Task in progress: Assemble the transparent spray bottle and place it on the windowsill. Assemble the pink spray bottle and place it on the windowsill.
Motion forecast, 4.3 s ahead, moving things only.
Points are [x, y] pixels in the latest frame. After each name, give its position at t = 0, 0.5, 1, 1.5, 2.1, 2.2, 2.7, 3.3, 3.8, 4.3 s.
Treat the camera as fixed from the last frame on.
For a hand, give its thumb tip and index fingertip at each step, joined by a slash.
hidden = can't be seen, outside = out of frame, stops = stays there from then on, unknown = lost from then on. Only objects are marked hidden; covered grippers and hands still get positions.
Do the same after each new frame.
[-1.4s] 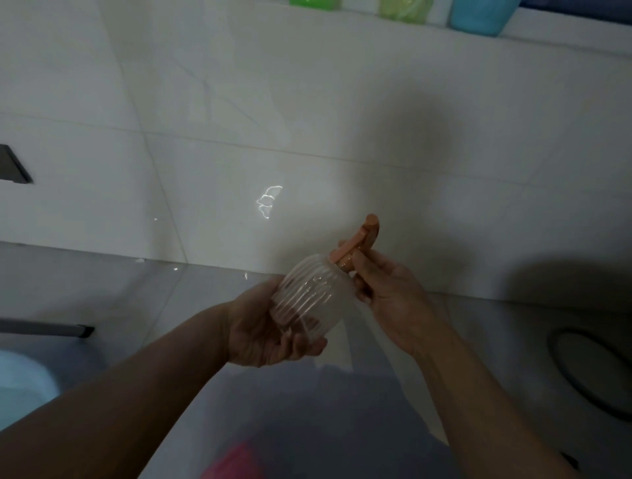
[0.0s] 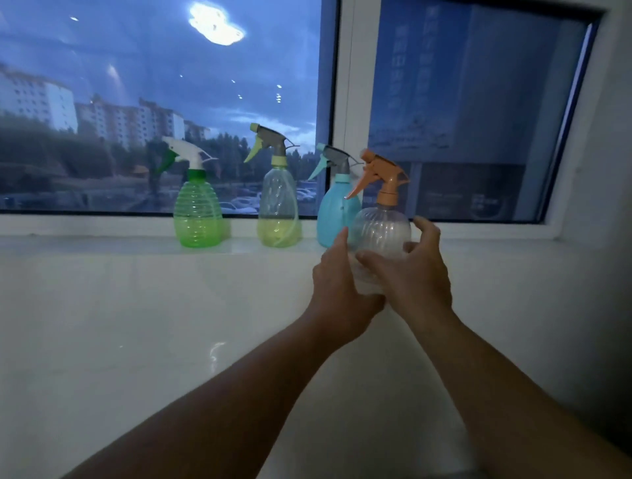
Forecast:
transparent spray bottle with orange nozzle: [381, 229] [400, 210] [398, 210] [403, 214] stops
left hand: [397, 295]/[359, 229] [405, 264]/[390, 214] [406, 253]/[401, 214] [368, 301]/[376, 253] outside outside outside outside outside outside
right hand: [355, 246]/[412, 216] [387, 223]/[422, 198] [387, 227]/[431, 197] [362, 268]/[370, 239] outside outside outside outside outside outside

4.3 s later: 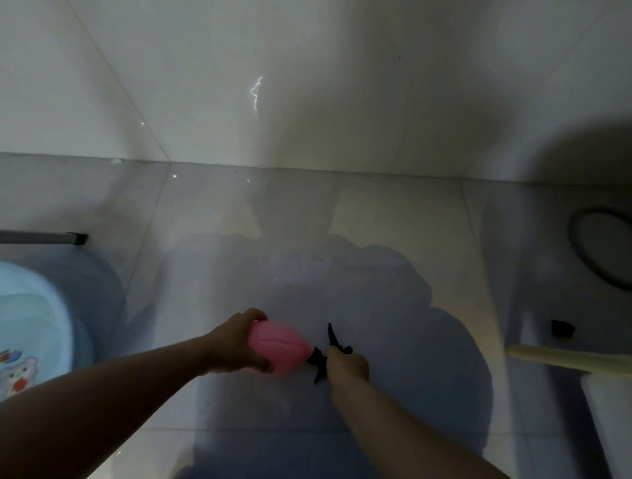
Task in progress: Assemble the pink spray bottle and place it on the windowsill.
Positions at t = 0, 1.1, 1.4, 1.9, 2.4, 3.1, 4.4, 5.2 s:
pink bottle body: [278, 347] [296, 280] [297, 180] [319, 74] [336, 27] [418, 12] hidden outside
black trigger spray head: [328, 356] [353, 256] [393, 128] outside outside outside hidden hidden
left hand: [270, 370]/[268, 319] [285, 300]/[282, 259] [268, 153]/[283, 186] [273, 35]/[307, 129] outside/[324, 57] [398, 151]/[373, 51] outside outside
right hand: [327, 354]/[337, 360] [343, 266]/[341, 266] [364, 177]/[363, 156] [412, 57]/[415, 14] [424, 29]/[430, 23] outside outside outside

